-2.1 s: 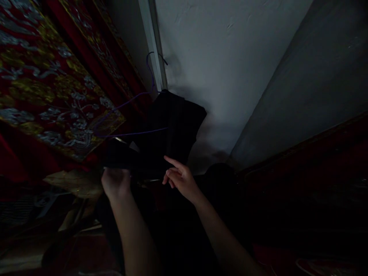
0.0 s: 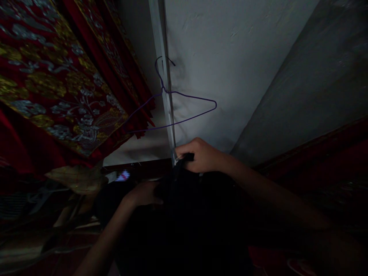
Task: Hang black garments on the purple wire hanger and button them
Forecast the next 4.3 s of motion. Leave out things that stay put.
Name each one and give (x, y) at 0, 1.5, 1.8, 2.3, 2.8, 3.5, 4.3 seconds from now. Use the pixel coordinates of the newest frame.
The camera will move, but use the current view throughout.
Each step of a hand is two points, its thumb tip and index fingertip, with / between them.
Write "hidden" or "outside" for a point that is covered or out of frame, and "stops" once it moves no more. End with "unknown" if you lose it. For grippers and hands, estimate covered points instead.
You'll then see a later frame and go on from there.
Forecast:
black short-sleeved garment: (181, 195) (171, 166) (172, 166) (179, 166) (188, 170) (196, 173) (176, 171)
left hand: (162, 202)/(164, 190) (132, 133)/(131, 122) (135, 126)/(136, 116) (139, 111)/(143, 113) (120, 122)/(129, 122) unknown
right hand: (186, 162)/(189, 164) (188, 126)/(186, 130) (191, 127)/(192, 132) (191, 127)/(190, 132) (190, 128)/(191, 133) (192, 128)/(195, 133) (191, 123)/(200, 129)

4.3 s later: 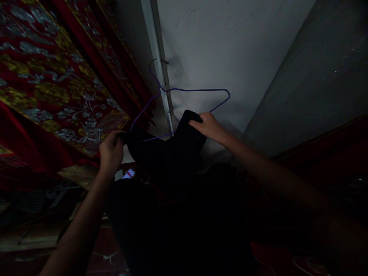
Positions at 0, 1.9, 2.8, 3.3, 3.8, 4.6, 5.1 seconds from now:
black short-sleeved garment: (175, 169) (185, 156) (144, 190) (177, 169) (169, 172) (171, 178) (167, 176)
purple wire hanger: (164, 100) (162, 92) (118, 137) (190, 94) (165, 92) (168, 95) (168, 95)
left hand: (121, 138)/(127, 133) (133, 117)/(133, 120) (138, 102)/(163, 116) (140, 146)/(151, 147) (143, 168)/(149, 163) (165, 185)/(159, 176) (162, 183)/(155, 177)
right hand: (189, 122)/(198, 127) (228, 88)/(216, 98) (173, 148)/(166, 120) (213, 131)/(222, 114) (204, 128)/(208, 104) (193, 145)/(191, 146) (182, 165)/(181, 158)

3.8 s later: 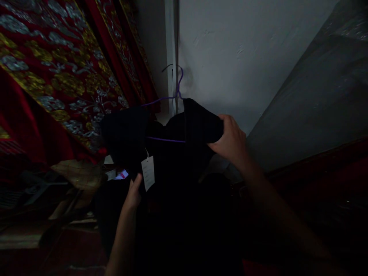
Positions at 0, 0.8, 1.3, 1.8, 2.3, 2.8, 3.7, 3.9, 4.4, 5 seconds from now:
black short-sleeved garment: (170, 176) (171, 182) (167, 180) (168, 179) (166, 178) (179, 167) (180, 174) (183, 175) (166, 161) (174, 192)
purple wire hanger: (177, 97) (184, 101) stops
left hand: (142, 170)/(148, 165) (163, 189)/(157, 179) (160, 187)/(153, 180) (162, 188)/(154, 181) (151, 181)/(140, 175) (178, 183)/(178, 183) (177, 139)/(171, 124) (183, 117)/(183, 116) (104, 131)/(111, 136) (168, 165)/(168, 166)
right hand: (208, 136)/(215, 115) (198, 151)/(195, 152) (183, 170)/(183, 163) (179, 178)/(179, 180) (183, 180)/(183, 184) (178, 179)/(180, 184) (182, 115)/(183, 123) (186, 114)/(188, 123) (178, 159)/(181, 165) (169, 184)/(172, 169)

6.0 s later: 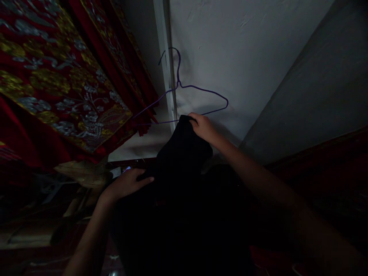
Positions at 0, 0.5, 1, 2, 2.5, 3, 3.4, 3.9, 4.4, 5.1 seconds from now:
black short-sleeved garment: (178, 172) (184, 169) (189, 169) (193, 162) (191, 157) (209, 162) (150, 189) (166, 178) (180, 168) (178, 159)
purple wire hanger: (178, 95) (178, 95) (194, 91) (175, 87) (175, 89) (204, 63) (124, 146) (137, 108) (167, 84) (166, 91)
left hand: (154, 177)/(150, 182) (145, 146)/(142, 147) (148, 139)/(141, 145) (146, 101)/(145, 102) (135, 116)/(135, 118) (148, 97)/(151, 93) (137, 147)/(153, 138) (113, 123)/(109, 115) (174, 156)/(179, 143) (177, 171)/(164, 159)
right hand: (189, 121)/(183, 120) (205, 122)/(202, 125) (211, 128)/(207, 131) unknown

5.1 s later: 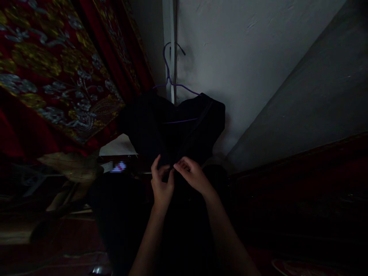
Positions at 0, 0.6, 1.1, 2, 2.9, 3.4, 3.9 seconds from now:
black short-sleeved garment: (174, 157) (176, 159) (177, 153) (160, 147) (171, 190) (191, 188) (184, 167)
left hand: (173, 169)/(160, 156) (176, 172)/(173, 165) (183, 167)/(180, 160) (111, 102)/(121, 106) (166, 157)/(168, 156) (181, 185)/(183, 178) (165, 170)/(163, 165)
right hand: (173, 166)/(175, 169) (179, 162)/(177, 166) (180, 94)/(180, 100) (170, 139)/(172, 143) (165, 166)/(163, 171) (185, 144)/(192, 145) unknown

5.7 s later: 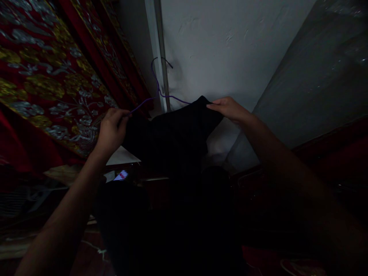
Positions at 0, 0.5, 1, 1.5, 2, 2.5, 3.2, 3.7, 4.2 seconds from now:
black short-sleeved garment: (173, 153) (178, 158) (174, 153) (160, 173) (147, 210) (172, 152) (162, 164) (163, 165) (172, 160)
purple wire hanger: (160, 97) (157, 96) (156, 96) (118, 126) (139, 144) (172, 77) (167, 94) stops
left hand: (128, 117)/(132, 115) (128, 111)/(131, 110) (127, 113)/(129, 112) (124, 109)/(129, 116) (165, 132)/(165, 130) (136, 152)/(139, 147) (149, 173)/(149, 172) (145, 177)/(128, 176) (172, 153)/(169, 141)

